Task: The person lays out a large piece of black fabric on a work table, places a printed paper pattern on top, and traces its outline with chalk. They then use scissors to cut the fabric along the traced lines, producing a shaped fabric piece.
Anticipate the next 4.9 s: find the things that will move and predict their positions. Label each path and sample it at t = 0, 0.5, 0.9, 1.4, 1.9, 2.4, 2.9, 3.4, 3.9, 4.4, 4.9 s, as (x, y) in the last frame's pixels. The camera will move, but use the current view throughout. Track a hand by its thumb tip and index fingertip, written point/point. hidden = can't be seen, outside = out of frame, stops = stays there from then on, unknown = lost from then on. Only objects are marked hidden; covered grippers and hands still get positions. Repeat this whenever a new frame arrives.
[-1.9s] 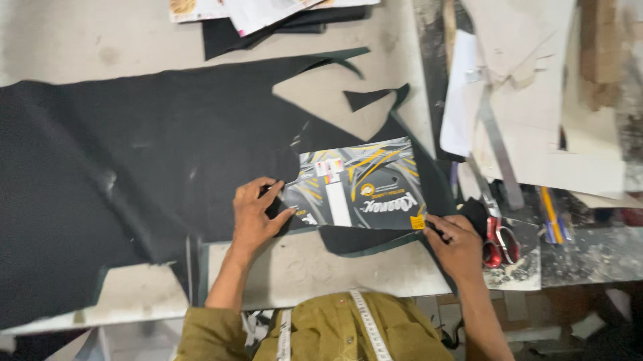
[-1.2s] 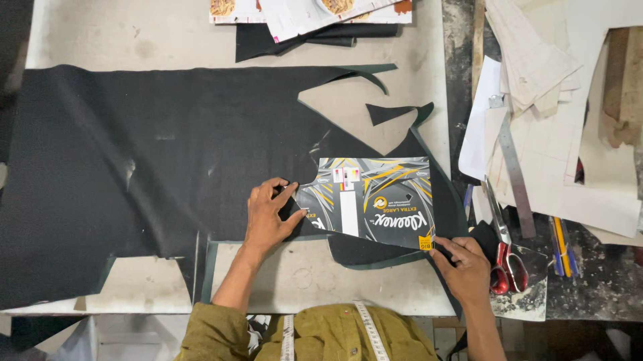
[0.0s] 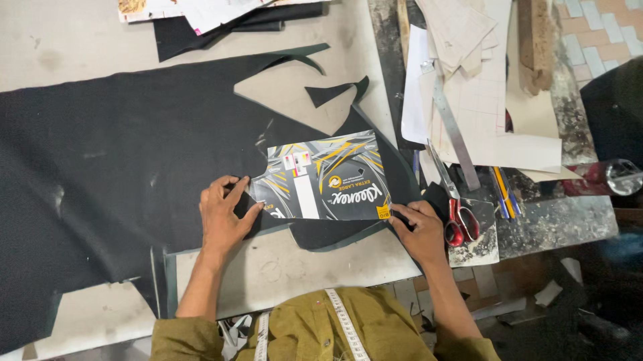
Kleenex-printed cardboard pattern: (325, 180) (324, 178) (322, 182) (321, 182) (338, 178) (334, 174) (334, 174) (334, 163) (330, 170) (325, 175) (320, 181)
pale tailor's chalk: hidden hidden hidden hidden hidden hidden hidden (437, 183) (430, 190) (404, 162) (375, 130)
thin white stick: hidden hidden hidden hidden hidden hidden (479, 204) (518, 192) stops
left hand: (260, 209)/(246, 181) (260, 209)/(246, 181) (258, 210)/(245, 183) (254, 209)/(240, 182) (351, 198)/(344, 159) (375, 197)/(370, 157) (374, 193)/(368, 155) (375, 185)/(369, 145) (372, 192)/(364, 153) (369, 199)/(370, 153) (368, 206)/(367, 151)
right hand: (391, 221)/(393, 204) (394, 218)/(395, 204) (393, 219)/(394, 206) (388, 216)/(391, 203) (518, 201)/(523, 193) (519, 199)/(525, 193) (505, 204)/(507, 196) (444, 195)/(442, 183) (438, 201)/(440, 191) (404, 167)/(411, 158) (375, 134)/(377, 126)

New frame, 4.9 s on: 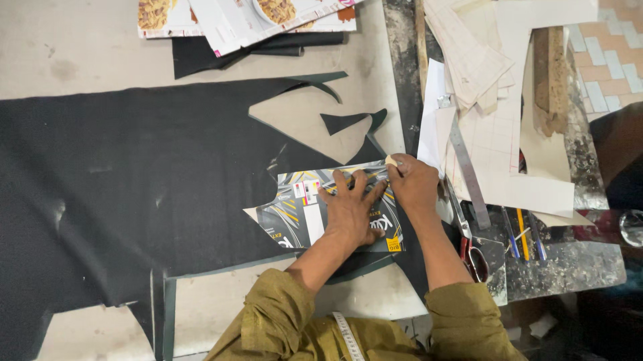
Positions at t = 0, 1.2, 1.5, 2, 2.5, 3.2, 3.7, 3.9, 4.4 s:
pale tailor's chalk: (390, 160) (402, 219) (401, 219) (447, 210) (295, 169) (381, 155) (384, 210) stops
left hand: (379, 237)/(381, 181) (383, 233)/(378, 185) (381, 233)/(377, 186) (383, 233)/(377, 186) (376, 229)/(369, 184) (379, 229)/(370, 184) (371, 226)/(367, 187) (372, 227)/(368, 185) (369, 225)/(361, 187)
right hand: (390, 165)/(392, 157) (402, 223)/(404, 219) (401, 224)/(403, 220) (447, 214)/(451, 209) (306, 170)/(300, 161) (392, 163)/(381, 152) (387, 214)/(387, 207) stops

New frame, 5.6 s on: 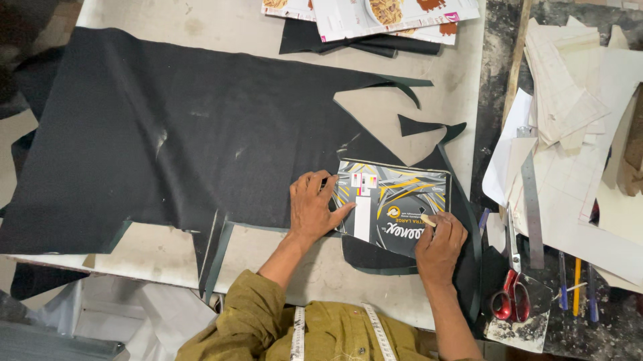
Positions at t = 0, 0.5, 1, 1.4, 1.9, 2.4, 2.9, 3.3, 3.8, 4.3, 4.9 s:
pale tailor's chalk: (428, 220) (428, 220) (428, 211) (318, 186) (326, 182) (329, 180) (333, 177) (372, 204) (426, 241) (431, 255) (431, 254)
left hand: (351, 206)/(335, 178) (332, 204)/(349, 192) (345, 221)/(350, 204) (361, 261)/(362, 225) (362, 263)/(363, 217) (361, 262)/(361, 216) (363, 262)/(362, 216) (360, 261)/(359, 216) (326, 212)/(343, 202) (325, 217)/(312, 191) (325, 217)/(312, 192)
right hand: (429, 225)/(431, 217) (429, 226)/(433, 219) (427, 215)/(432, 209) (323, 188)/(319, 180) (338, 189)/(330, 179) (361, 165)/(354, 161) (347, 183)/(336, 176) (354, 151)/(350, 148) (425, 242)/(429, 236) (431, 259)/(437, 254) (431, 259)/(437, 255)

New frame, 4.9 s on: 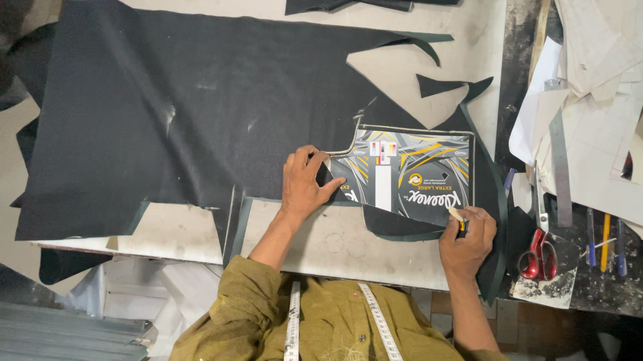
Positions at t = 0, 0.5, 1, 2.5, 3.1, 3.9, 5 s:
Kleenex-printed cardboard pattern: (404, 174) (398, 173) (396, 169) (400, 172) (399, 165) (412, 169) (574, 122)
pale tailor's chalk: (455, 214) (370, 201) hidden hidden (475, 226) hidden (579, 224)
left hand: (342, 183)/(328, 157) (362, 162)/(375, 158) (388, 157)/(377, 149) (408, 163)/(380, 149) (389, 161)/(393, 156) (349, 140)/(394, 127) (331, 93)/(337, 79)
right hand: (454, 218)/(461, 214) (376, 205)/(377, 196) (318, 164)/(319, 155) (349, 198)/(353, 201) (483, 239)/(479, 227) (455, 200)/(455, 216) (527, 259)/(538, 253)

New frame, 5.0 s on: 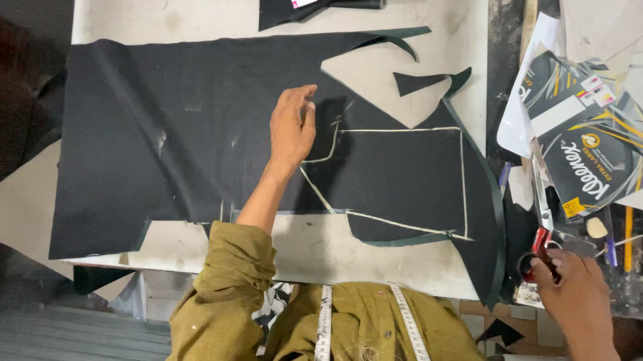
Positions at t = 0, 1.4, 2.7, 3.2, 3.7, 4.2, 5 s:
large black fabric piece: (233, 138) (233, 138) (212, 127) (211, 127) (199, 126) (219, 112) (226, 126)
left hand: (313, 107)/(318, 92) (419, 191)/(417, 139) (195, 217)/(183, 189) (198, 210)/(171, 171) (187, 212)/(180, 168) (174, 194)/(184, 172) (256, 208)/(260, 191)
right hand: (545, 266)/(559, 259) (428, 172)/(470, 139) (465, 227)/(511, 191) (524, 189)/(525, 183) (596, 190)/(594, 152) (548, 228)/(526, 210) (478, 130)/(502, 108)

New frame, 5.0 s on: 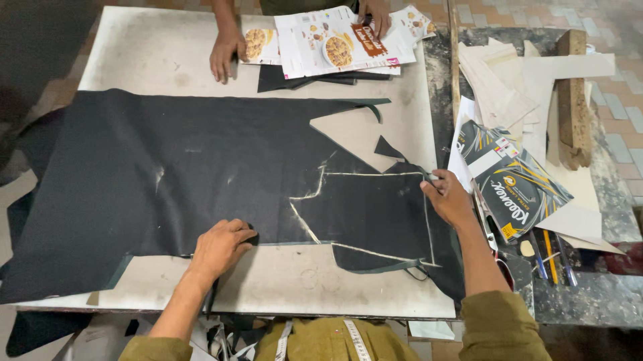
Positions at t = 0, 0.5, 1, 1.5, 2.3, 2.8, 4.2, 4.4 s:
large black fabric piece: (231, 175) (234, 175) (242, 175) (245, 176) (239, 178) (233, 174) (221, 175) (226, 174)
left hand: (249, 247)/(253, 232) (261, 243)/(261, 232) (258, 249)/(263, 244) (266, 244)/(266, 241) (267, 233)/(270, 229) (265, 226)/(266, 224) (267, 243)/(275, 234) (268, 244)/(277, 233)
right hand: (423, 186)/(436, 172) (412, 174)/(403, 145) (418, 272)/(410, 256) (423, 266)/(419, 258) (424, 265)/(422, 258) (378, 274)/(380, 249) (390, 253)/(380, 244) (392, 255)/(381, 244)

